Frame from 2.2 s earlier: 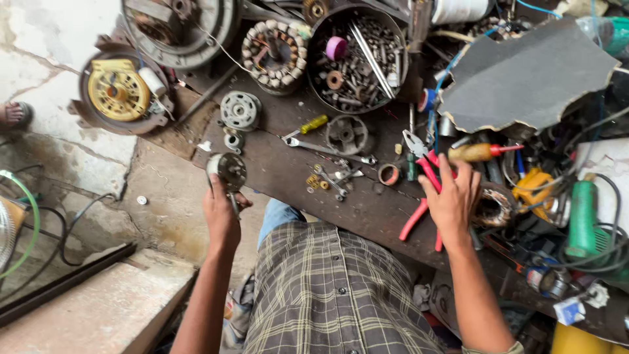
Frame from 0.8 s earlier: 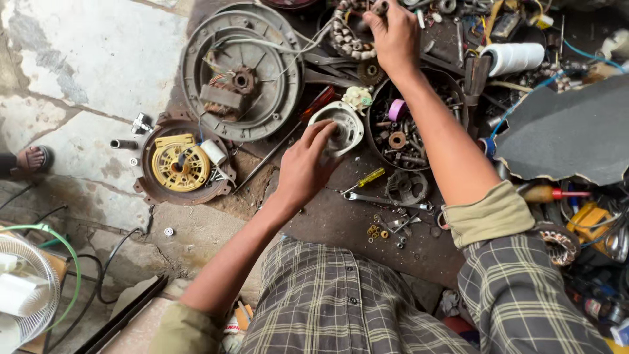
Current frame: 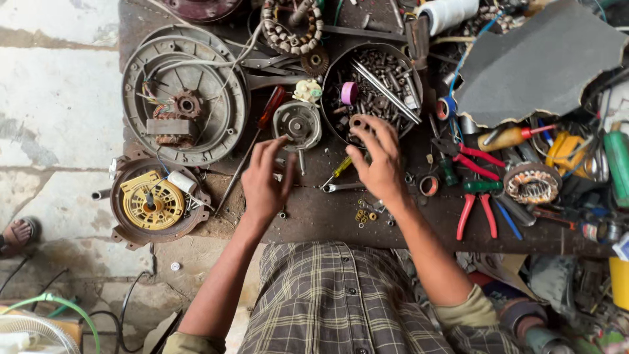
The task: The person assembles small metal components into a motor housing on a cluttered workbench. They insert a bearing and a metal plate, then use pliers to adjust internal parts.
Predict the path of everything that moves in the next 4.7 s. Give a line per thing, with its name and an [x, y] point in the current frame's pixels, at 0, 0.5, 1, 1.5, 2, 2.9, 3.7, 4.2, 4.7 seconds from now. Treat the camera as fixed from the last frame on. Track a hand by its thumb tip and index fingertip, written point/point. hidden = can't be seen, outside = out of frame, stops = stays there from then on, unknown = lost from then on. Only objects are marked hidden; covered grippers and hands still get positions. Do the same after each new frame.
small round metal motor housing: [297, 125] [294, 135] [300, 157] [304, 173] [301, 146] [300, 162] [301, 158] [299, 151] [304, 150]
red-handled combination pliers: [466, 154] [466, 154] [466, 154] [466, 154] [466, 154] [466, 154] [466, 154] [466, 154] [452, 161]
steel rod: [385, 94] [385, 94] [377, 94] [384, 100] [423, 105] [314, 124] [309, 126] [311, 131] [313, 133]
left hand: [294, 158]/[283, 139] [270, 119]/[286, 107] [264, 136]/[285, 129] [311, 190]/[304, 151] [299, 136]/[290, 125] [314, 150]/[310, 137] [309, 149]/[304, 137] stops
right hand: [350, 148]/[355, 130] [393, 115]/[395, 99] [393, 117]/[396, 101] [403, 118]/[406, 105] [453, 113]/[460, 108] [301, 123]/[307, 110] [295, 125]/[300, 113] [314, 140]/[319, 116] [455, 179]/[458, 153]

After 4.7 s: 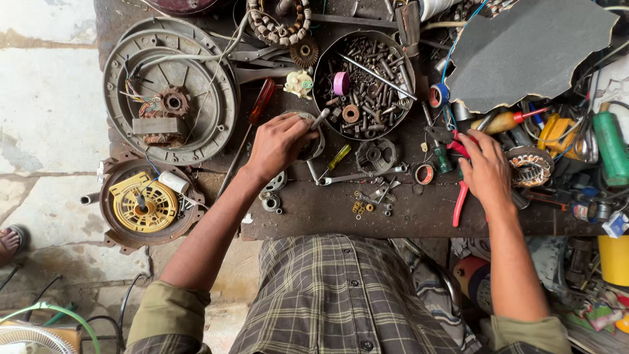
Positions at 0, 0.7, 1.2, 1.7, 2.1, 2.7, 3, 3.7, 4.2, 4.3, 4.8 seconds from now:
small round metal motor housing: [308, 139] [308, 142] [308, 142] [308, 142] [338, 137] [302, 122] stops
red-handled combination pliers: [456, 144] [466, 125] [357, 136] [366, 134] [412, 149] [346, 113] [339, 113] [336, 120] stops
steel rod: [317, 121] [325, 127] [322, 130] [322, 129] [351, 110] [293, 113] [259, 114] [282, 82] [285, 79] [282, 78] [289, 78]
left hand: [314, 136]/[307, 129] [317, 141]/[309, 133] [316, 141]/[311, 130] [317, 142]/[311, 131] [342, 134]/[335, 125] [292, 138]/[287, 122] [285, 128]/[282, 121] [301, 104]/[298, 98] [300, 103]/[298, 93] stops
right hand: [459, 162]/[461, 135] [458, 146]/[481, 111] [362, 156]/[372, 102] [372, 156]/[378, 113] [406, 169]/[398, 147] [334, 128]/[343, 121] [323, 128]/[328, 122] [316, 132]/[319, 130] stops

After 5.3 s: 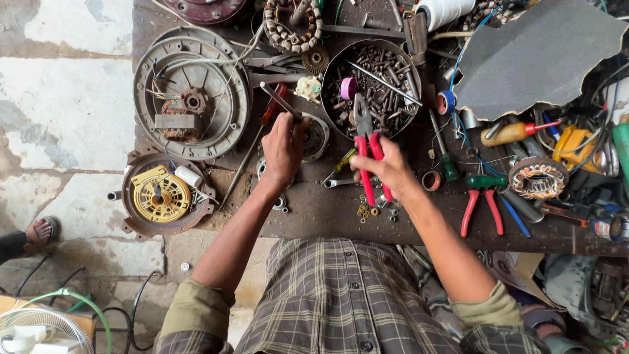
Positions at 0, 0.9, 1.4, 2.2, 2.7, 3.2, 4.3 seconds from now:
red-handled combination pliers: [368, 142] [376, 173] [372, 174] [337, 119] [308, 117] [332, 123] [337, 137]
steel rod: [281, 102] [280, 100] [279, 98] [246, 108] [267, 111] [234, 77] [276, 105]
left hand: [305, 121]/[297, 123] [310, 118]/[300, 116] [301, 115]/[293, 116] [262, 130]/[264, 130] [265, 144]/[270, 143] [257, 125]/[258, 118] [300, 125]/[294, 117]
right hand: [353, 161]/[356, 143] [368, 182]/[361, 174] [364, 183]/[359, 177] [330, 129]/[337, 114] [304, 133]/[311, 116] [319, 132]/[338, 137] [321, 143]/[329, 145]

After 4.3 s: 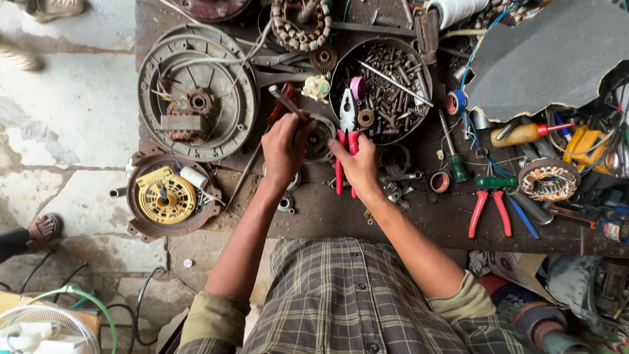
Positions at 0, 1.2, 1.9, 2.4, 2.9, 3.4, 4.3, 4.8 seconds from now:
red-handled combination pliers: [347, 136] [342, 138] [379, 130] [338, 86] [333, 88] [391, 105] stops
steel rod: [289, 103] [293, 105] [308, 106] [305, 97] [309, 101] [261, 88] [276, 105] [298, 112]
left hand: [313, 123]/[307, 116] [311, 124]/[305, 117] [316, 122]/[312, 109] [318, 114]/[309, 110] [317, 117]/[311, 108] [296, 102]/[296, 103] [304, 124]/[298, 120] [318, 125]/[311, 120]
right hand: [331, 142]/[339, 143] [326, 143]/[334, 145] [369, 149]/[356, 124] [340, 114]/[339, 53] [338, 125]/[337, 65] [385, 125]/[402, 90] [324, 167]/[332, 146] [325, 165]/[330, 149]

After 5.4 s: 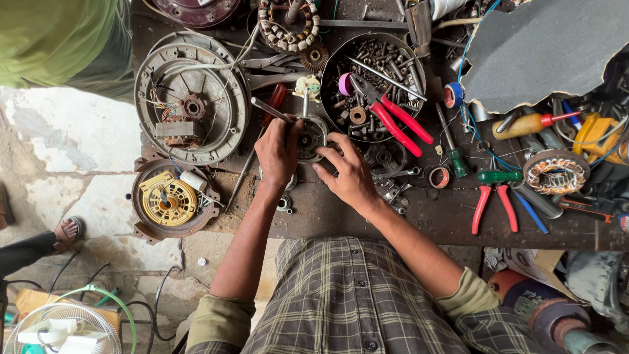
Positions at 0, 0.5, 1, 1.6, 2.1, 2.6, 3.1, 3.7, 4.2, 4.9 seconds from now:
red-handled combination pliers: [381, 104] [381, 104] [383, 105] [399, 85] [389, 51] [344, 71] [357, 70] [396, 86] stops
steel rod: [273, 111] [277, 109] [306, 110] [305, 113] [303, 111] [300, 109] [299, 108] [221, 162] [253, 165] [277, 116]
left hand: [299, 122]/[294, 121] [303, 123]/[298, 119] [313, 127]/[305, 123] [313, 128]/[304, 123] [311, 127]/[304, 123] [310, 125]/[302, 120] [307, 122]/[300, 118] [258, 183]/[262, 181] [269, 191]/[270, 190] [282, 146]/[270, 127]
right hand: [315, 168]/[319, 151] [315, 168]/[320, 150] [388, 136]/[403, 106] [398, 117]/[397, 106] [374, 107]/[403, 84] [348, 115]/[328, 65] [364, 115]/[361, 67] [311, 150]/[312, 134] [306, 150]/[302, 141] [309, 147]/[308, 134]

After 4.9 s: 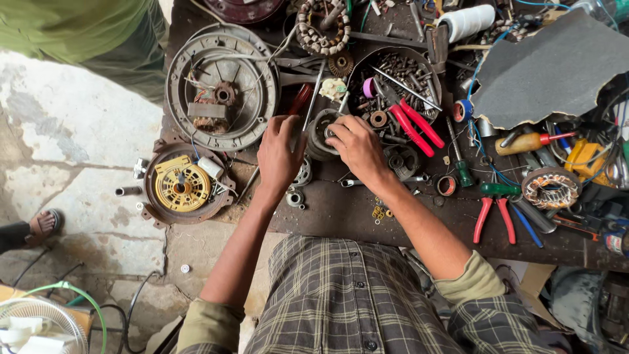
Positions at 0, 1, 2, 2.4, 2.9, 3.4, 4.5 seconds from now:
small round metal motor housing: [328, 131] [400, 171] [446, 222] [395, 217] [393, 237] [424, 251] [403, 256]
red-handled combination pliers: [400, 107] [400, 107] [400, 107] [345, 73] [380, 84] [389, 214] [430, 233]
steel rod: [313, 98] [422, 121] stops
left hand: [306, 134]/[298, 114] [402, 192]/[394, 186] [470, 238]/[457, 218] [398, 226]/[388, 212] [399, 250]/[381, 228] [456, 255]/[406, 245] [404, 235]/[405, 238]
right hand: [329, 140]/[330, 127] [409, 189]/[411, 180] [445, 224]/[441, 221] [414, 145]/[424, 118] [433, 128]/[434, 126] [453, 263]/[446, 253] [451, 211]/[463, 210]

